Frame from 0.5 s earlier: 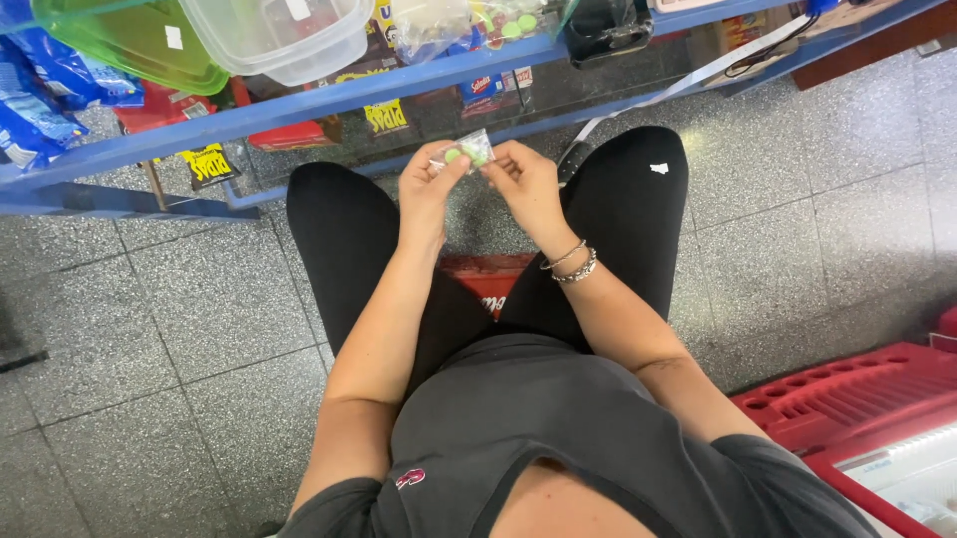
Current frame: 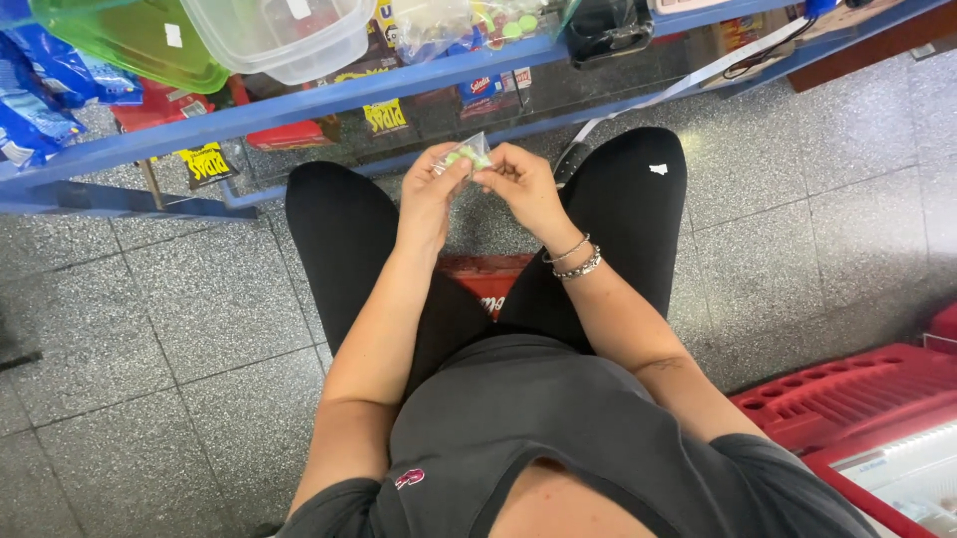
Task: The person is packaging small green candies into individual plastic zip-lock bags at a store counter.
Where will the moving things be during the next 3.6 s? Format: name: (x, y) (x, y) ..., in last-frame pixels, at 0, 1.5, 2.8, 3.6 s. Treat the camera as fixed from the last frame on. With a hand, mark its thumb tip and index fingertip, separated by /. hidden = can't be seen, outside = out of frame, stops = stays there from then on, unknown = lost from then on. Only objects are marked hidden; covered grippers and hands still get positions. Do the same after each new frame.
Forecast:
small zip-lock bag of green candies: (467, 155) (488, 172) hidden hidden
green plastic container lid: (132, 25) (132, 25) (134, 3) outside
left hand: (468, 160)/(458, 145) (481, 162)/(478, 157) (168, 63)/(181, 79) (242, 57)/(243, 55)
right hand: (477, 175)/(482, 169) (493, 165)/(493, 152) (481, 179)/(474, 179) (480, 201)/(476, 198)

